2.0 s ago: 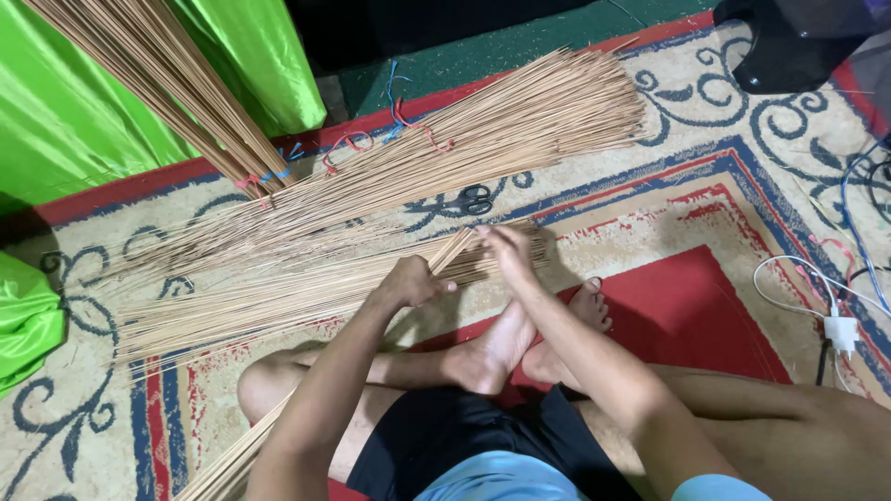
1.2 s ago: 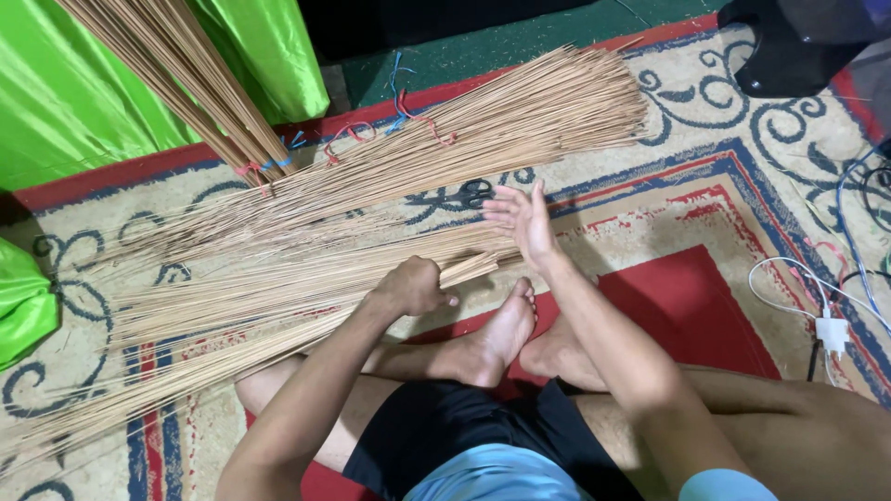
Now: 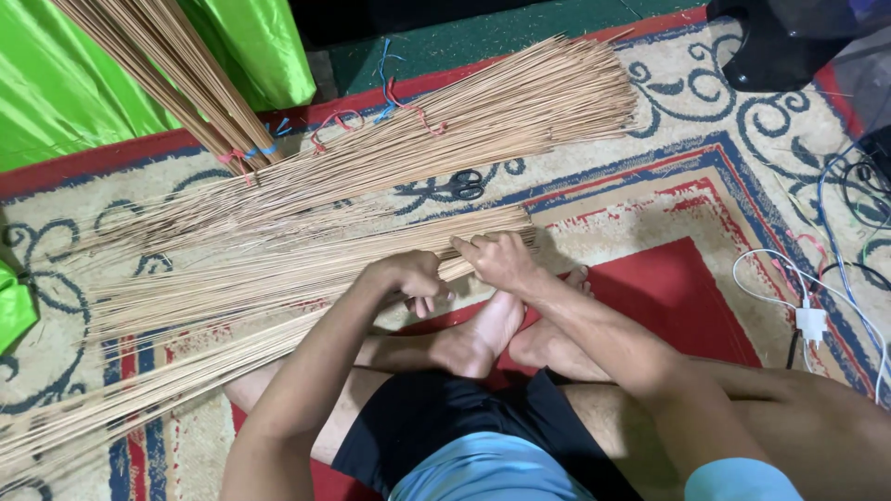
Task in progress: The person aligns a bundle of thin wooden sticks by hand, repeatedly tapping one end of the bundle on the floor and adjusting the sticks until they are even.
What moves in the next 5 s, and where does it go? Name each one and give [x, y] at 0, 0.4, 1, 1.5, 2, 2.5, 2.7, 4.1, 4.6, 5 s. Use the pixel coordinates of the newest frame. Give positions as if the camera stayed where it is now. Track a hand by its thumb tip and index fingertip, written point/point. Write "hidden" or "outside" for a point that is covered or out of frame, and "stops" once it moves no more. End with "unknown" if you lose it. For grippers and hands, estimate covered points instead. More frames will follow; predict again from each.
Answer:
bundle of thin wooden sticks: [258, 348] [254, 319] [259, 341] [255, 329] [255, 326] [260, 325] [261, 330] [264, 352] [256, 351] [268, 323]
left hand: [443, 298]/[434, 310] [441, 276]/[441, 280] [454, 290]/[439, 285] [449, 298]/[436, 306] [427, 287]/[422, 284] [431, 294]/[427, 289] [435, 294]/[430, 288] [410, 298]/[402, 293] [402, 264]/[397, 261] [457, 265]/[444, 259]
right hand: [473, 252]/[455, 243] [470, 290]/[491, 286] [474, 286]/[485, 265] [475, 272]/[480, 259] [549, 173]/[504, 191] [524, 184]/[478, 200] [493, 195]/[446, 221] [507, 246]/[507, 245] [506, 246]/[500, 248] [487, 252]/[478, 252]

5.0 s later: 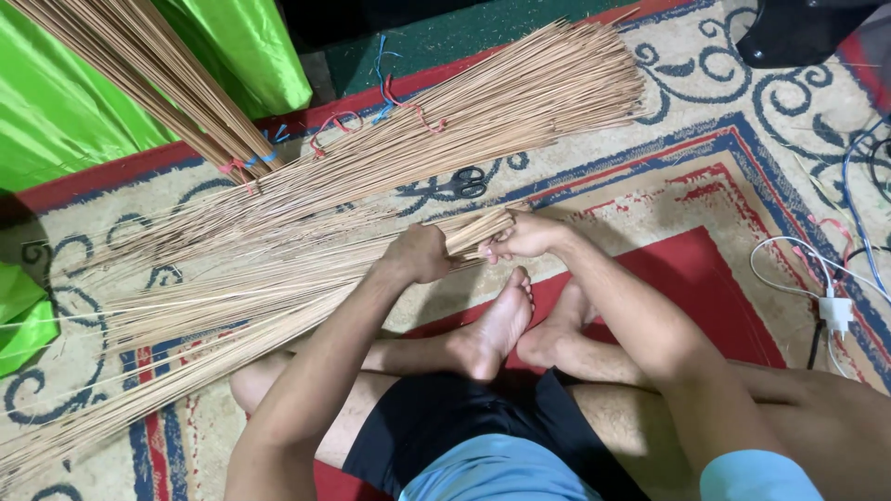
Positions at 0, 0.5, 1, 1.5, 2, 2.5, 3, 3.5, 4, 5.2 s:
bundle of thin wooden sticks: [271, 334] [307, 361] [358, 356] [363, 371] [362, 360] [262, 358] [262, 344] [249, 330] [250, 329] [260, 372]
left hand: [457, 268]/[445, 262] [427, 262]/[424, 278] [435, 261]/[415, 282] [449, 284]/[425, 287] [444, 272]/[433, 286] [437, 295]/[427, 290] [441, 303]/[435, 297] [433, 284]/[432, 276] [439, 296]/[434, 287] [441, 312]/[442, 319]
right hand: [489, 252]/[480, 252] [478, 218]/[481, 208] [464, 229]/[471, 211] [463, 231]/[474, 212] [466, 226]/[475, 210] [552, 171]/[497, 174] [503, 197]/[455, 210] [476, 291]/[476, 280] [474, 295]/[491, 277] [476, 282]/[480, 272]

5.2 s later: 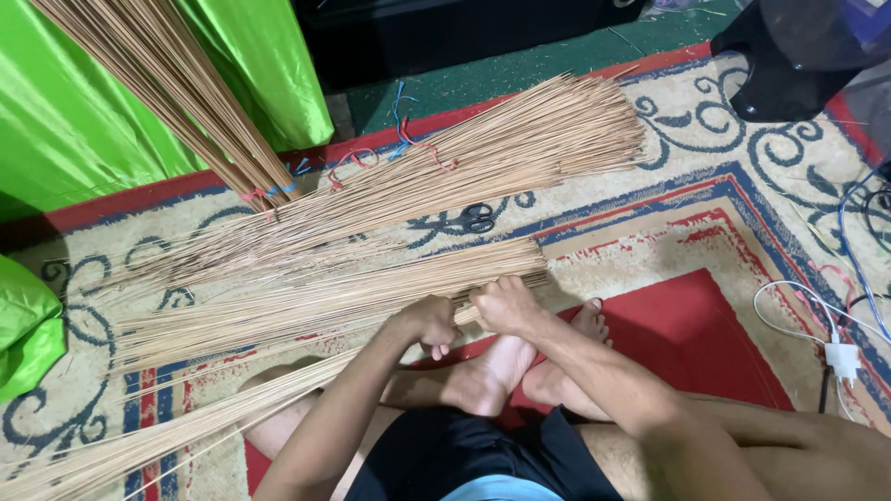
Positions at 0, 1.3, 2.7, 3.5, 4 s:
bundle of thin wooden sticks: [265, 397] [272, 402] [269, 425] [288, 409] [295, 408]
left hand: [447, 342]/[448, 350] [455, 342]/[459, 332] [484, 381]/[478, 362] [466, 366]/[456, 359] [459, 386]/[455, 352]
right hand: [482, 315]/[486, 305] [515, 240]/[475, 257] [518, 364]/[512, 357] [540, 332]/[537, 331] [530, 361]/[530, 320]

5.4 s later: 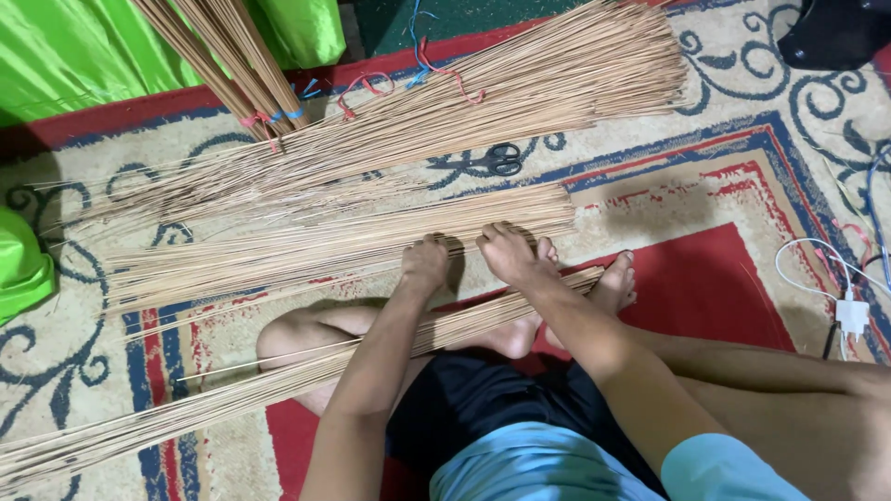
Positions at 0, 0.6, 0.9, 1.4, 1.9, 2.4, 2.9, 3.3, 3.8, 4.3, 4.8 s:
small bunch of a few thin sticks: hidden [332, 259] [309, 256] [241, 271] [238, 365] [246, 382] [260, 396] [235, 376] [275, 420] [248, 421] [236, 415]
left hand: [441, 264]/[438, 251] [432, 262]/[431, 256] [432, 249]/[432, 250] [451, 259]/[449, 247] [380, 291]/[382, 286] [424, 282]/[425, 281] [445, 301]/[448, 295] [460, 304]/[461, 303] [479, 324]/[480, 324] [470, 325]/[474, 324] [474, 320]/[473, 318]
right hand: [481, 248]/[483, 246] [480, 240]/[480, 236] [479, 237]/[479, 233] [482, 248]/[481, 244] [525, 270]/[515, 265] [532, 237]/[541, 220] [535, 241]/[545, 227] [530, 277]/[535, 261] [545, 279]/[551, 261] [548, 292]/[550, 272] [551, 296]/[551, 278]

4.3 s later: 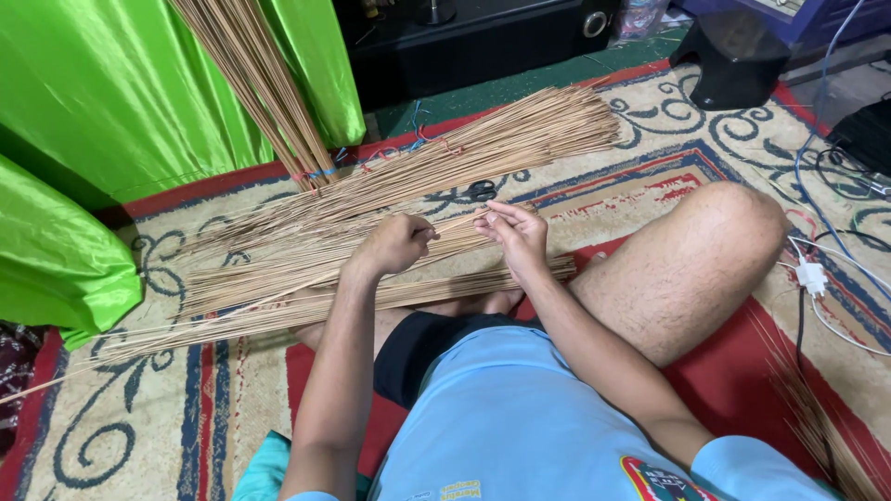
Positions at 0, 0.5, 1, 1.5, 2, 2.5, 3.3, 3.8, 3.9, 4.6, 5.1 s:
small bunch of a few thin sticks: [271, 298] [264, 294] [279, 314] [249, 275] [233, 257] [264, 290] [257, 286] [264, 293] [264, 292] [250, 278] [250, 268]
left hand: [431, 235]/[437, 242] [434, 234]/[437, 241] [442, 232]/[447, 236] [434, 227]/[434, 233] [421, 236]/[425, 239] [422, 240]/[426, 240] [416, 240]/[420, 239] [417, 237]/[421, 236] [418, 236]/[423, 235] [421, 228]/[427, 227] [410, 231]/[414, 231]
right hand: [489, 216]/[488, 201] [489, 215]/[488, 203] [491, 217]/[492, 194] [472, 227]/[457, 217] [455, 228]/[454, 233] [458, 230]/[456, 233] [472, 225]/[464, 222] [475, 213]/[477, 199] [476, 213]/[480, 200] [477, 209]/[483, 196] [475, 220]/[475, 207]

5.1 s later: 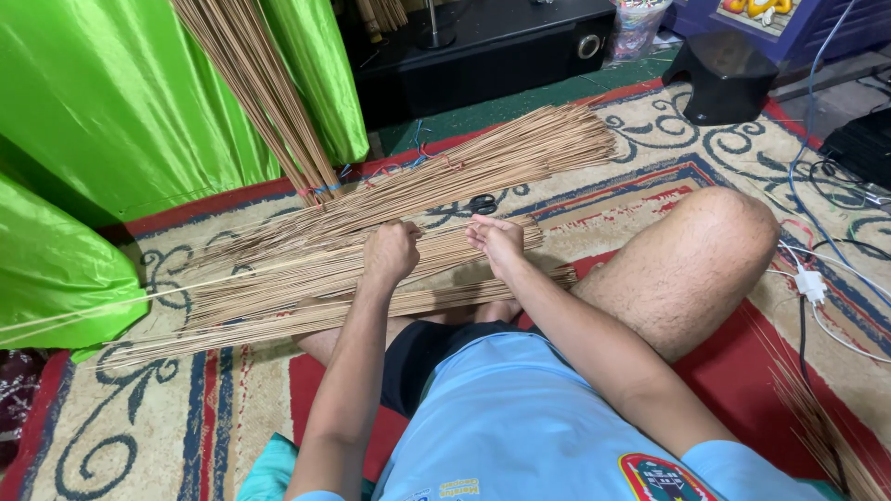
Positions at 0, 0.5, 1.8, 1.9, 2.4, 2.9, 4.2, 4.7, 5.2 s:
small bunch of a few thin sticks: [258, 274] [250, 269] [282, 254] [283, 255] [298, 253] [300, 240] [323, 310] [328, 312] [289, 257]
left hand: [412, 238]/[417, 238] [415, 242]/[418, 244] [398, 223]/[404, 223] [400, 224]/[403, 225] [415, 225]/[417, 224] [394, 218]/[398, 216] [429, 228]/[434, 241] [430, 229]/[436, 243] [419, 232]/[419, 234]
right hand: [476, 227]/[476, 215] [453, 239]/[448, 236] [491, 222]/[489, 220] [490, 222]/[488, 219] [474, 218]/[473, 219] [485, 209]/[478, 201] [455, 210]/[466, 198] [454, 210]/[467, 198] [450, 218]/[457, 177]

